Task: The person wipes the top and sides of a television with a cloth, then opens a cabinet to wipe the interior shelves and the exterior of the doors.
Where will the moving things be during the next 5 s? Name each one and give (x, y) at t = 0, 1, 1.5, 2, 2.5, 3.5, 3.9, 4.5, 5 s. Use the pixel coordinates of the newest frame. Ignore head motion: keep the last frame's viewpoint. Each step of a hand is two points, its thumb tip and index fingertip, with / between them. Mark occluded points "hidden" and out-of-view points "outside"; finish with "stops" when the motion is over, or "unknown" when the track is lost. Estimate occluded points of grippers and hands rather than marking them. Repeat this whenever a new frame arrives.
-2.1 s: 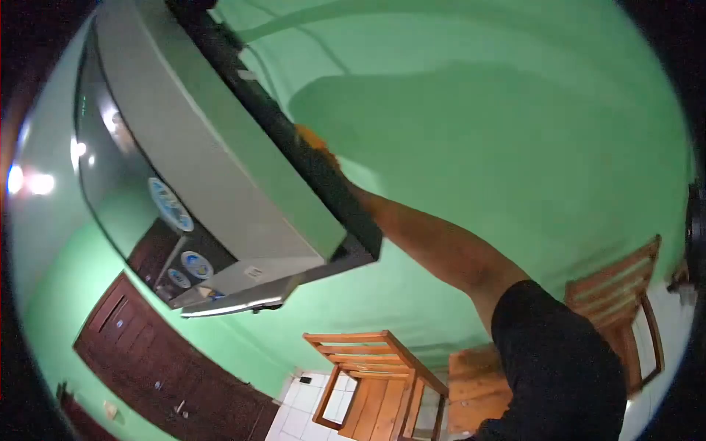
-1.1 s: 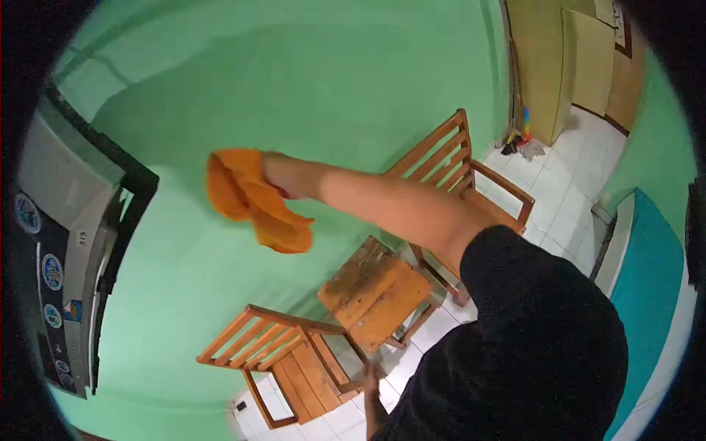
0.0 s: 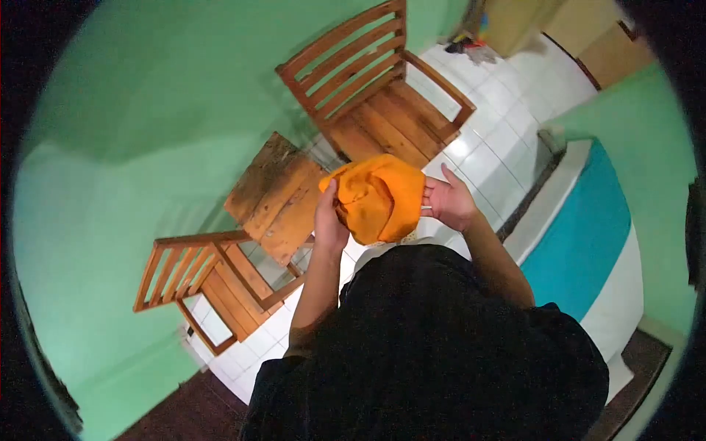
orange cloth: (377, 198) (600, 166) (595, 160) (608, 79) (605, 58) (596, 26) (589, 21) (618, 49) (614, 41)
left hand: (335, 181)/(350, 174) (566, 99)/(567, 88) (570, 122)/(578, 113) (575, 42)/(576, 39) (586, 27)/(584, 22) (576, 6)/(578, 3) (579, 3)/(582, 4) unknown
right hand: (435, 169)/(408, 180) (631, 212)/(635, 204) (622, 181)/(621, 177) (640, 121)/(642, 120) (634, 95)/(634, 94) (621, 55)/(618, 51) (605, 44)/(605, 44) (620, 45)/(620, 46) (623, 40)/(623, 40)

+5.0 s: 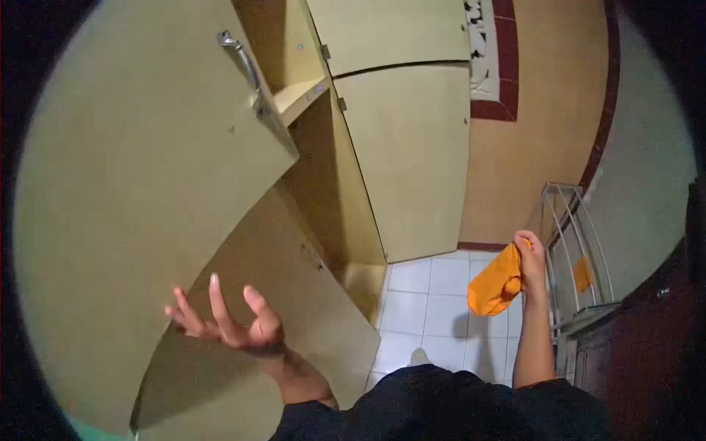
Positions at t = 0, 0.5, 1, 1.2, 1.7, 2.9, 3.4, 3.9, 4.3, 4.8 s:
orange cloth: (495, 282) (491, 156) (412, 93) (383, 104) (360, 145) (169, 129) (173, 192) (183, 199) (190, 193) (154, 238)
cream upper cabinet door with metal handle: (143, 171) (134, 167) (85, 201) (74, 202) (66, 224) hidden hidden hidden hidden hidden
left hand: (241, 282)/(216, 265) (254, 220)/(232, 203) (254, 123)/(230, 107) (244, 86)/(219, 87) (285, 57)/(274, 63) unknown
right hand: (517, 234)/(515, 234) (499, 119)/(494, 119) (415, 60)/(412, 59) (377, 72)/(373, 72) (344, 116)/(338, 116) (150, 64)/(144, 49) (171, 213)/(169, 222) (187, 197)/(191, 208) (186, 196)/(186, 206) (154, 246)/(157, 246)

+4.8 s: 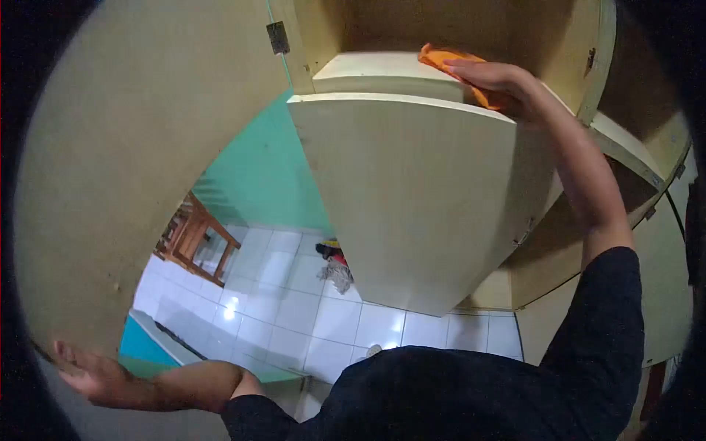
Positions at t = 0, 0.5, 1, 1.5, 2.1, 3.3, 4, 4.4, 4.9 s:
orange cloth: (458, 67) (457, 70) (421, 57) (405, 59) (429, 60) (398, 59) (428, 60) (511, 78) (384, 52)
cream upper cabinet door with metal handle: (121, 149) (128, 106) stops
cream lower cabinet door with metal handle: (410, 198) (410, 198) (427, 202) (418, 197) (418, 199) (403, 198) (413, 197) (434, 202) (426, 199)
left hand: (63, 342)/(57, 340) (426, 164)/(425, 121) (451, 64)/(441, 61) (423, 56)/(405, 61) (445, 61)/(427, 52) (419, 67)/(397, 58) (441, 78)/(442, 63) (533, 91)/(515, 77) (401, 58)/(391, 60)
right hand: (453, 69)/(453, 72) (490, 79)/(492, 67) (552, 151)/(562, 134) (549, 144)/(557, 129) (550, 145)/(555, 128) (550, 145)/(556, 128) (549, 147)/(557, 130) (545, 143)/(553, 126) (544, 142)/(551, 126)

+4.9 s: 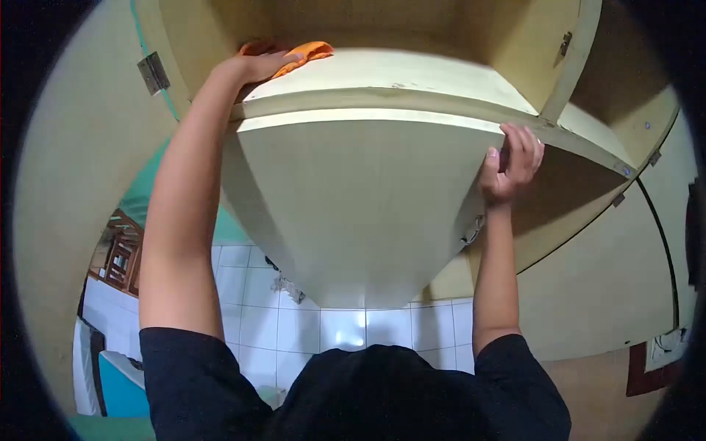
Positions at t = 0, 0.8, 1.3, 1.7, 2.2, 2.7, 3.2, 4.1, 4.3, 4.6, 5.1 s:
orange cloth: (289, 56) (477, 74) (320, 55) (381, 69) (410, 81) (323, 73) (289, 67) (346, 65) (278, 68) (363, 57) (357, 60)
cream lower cabinet door with metal handle: (362, 209) (414, 213) (404, 192) (367, 196) (365, 200) (356, 205) (367, 196) (352, 201) stops
left hand: (307, 61)/(301, 63) (498, 84)/(478, 77) (343, 55)/(326, 56) (416, 94)/(401, 70) (413, 83)/(406, 76) (315, 72)/(328, 61) (283, 69)/(285, 60) (355, 72)/(349, 67) (268, 76)/(266, 70) (350, 65)/(330, 62) (377, 67)/(363, 68)

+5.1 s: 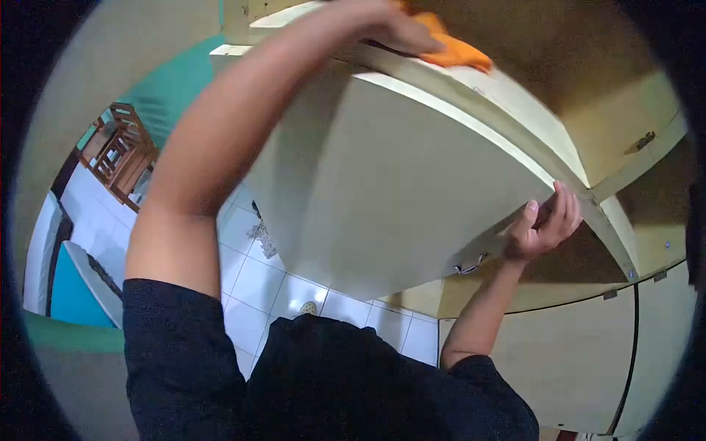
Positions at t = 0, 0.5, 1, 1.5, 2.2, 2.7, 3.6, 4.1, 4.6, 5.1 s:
orange cloth: (441, 46) (456, 53) (379, 21) (381, 22) (473, 65) (422, 32) (395, 27) (536, 118) (535, 103) (567, 131)
cream lower cabinet door with metal handle: (373, 187) (369, 190) (365, 192) (367, 193) (371, 202) (369, 200) (366, 194) (369, 198) (361, 192) (361, 192)
left hand: (460, 62)/(441, 57) (457, 61)/(439, 43) (390, 29)/(376, 12) (390, 32)/(382, 17) (470, 81)/(472, 61) (429, 35)/(410, 28) (414, 37)/(403, 24) (545, 125)/(543, 96) (165, 68)/(171, 66) (127, 71)/(152, 39)
right hand: (533, 202)/(556, 182) (533, 203)/(556, 183) (535, 202)/(557, 183) (537, 205)/(558, 187) (534, 205)/(557, 186) (536, 204)/(558, 186) (534, 201)/(557, 186) (541, 202)/(562, 190) (504, 116)/(510, 85) (544, 121)/(529, 124)

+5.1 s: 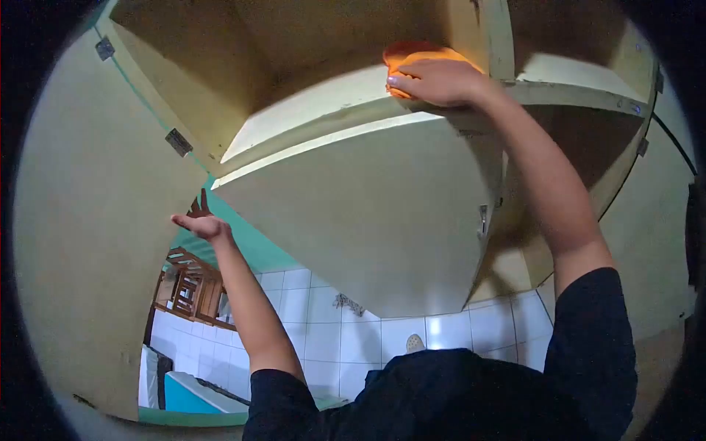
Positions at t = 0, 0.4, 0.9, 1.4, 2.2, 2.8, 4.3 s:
orange cloth: (425, 63) (414, 64) (322, 81) (267, 115) (333, 86) (315, 97) (358, 84)
cream upper cabinet door with metal handle: (94, 220) (99, 214) (127, 192) (146, 174) (170, 165) (169, 177) (136, 148)
left hand: (169, 220)/(171, 198) (174, 214)/(175, 208) (170, 216)/(174, 207) (171, 214)/(175, 207) (181, 213)/(185, 210) (181, 213)/(179, 207) (246, 105)/(251, 112)
right hand: (392, 80)/(405, 86) (393, 83)/(404, 79) (306, 100)/(326, 82) (266, 130)/(275, 113) (342, 98)/(343, 88) (330, 107)/(327, 98) (367, 96)/(362, 88)

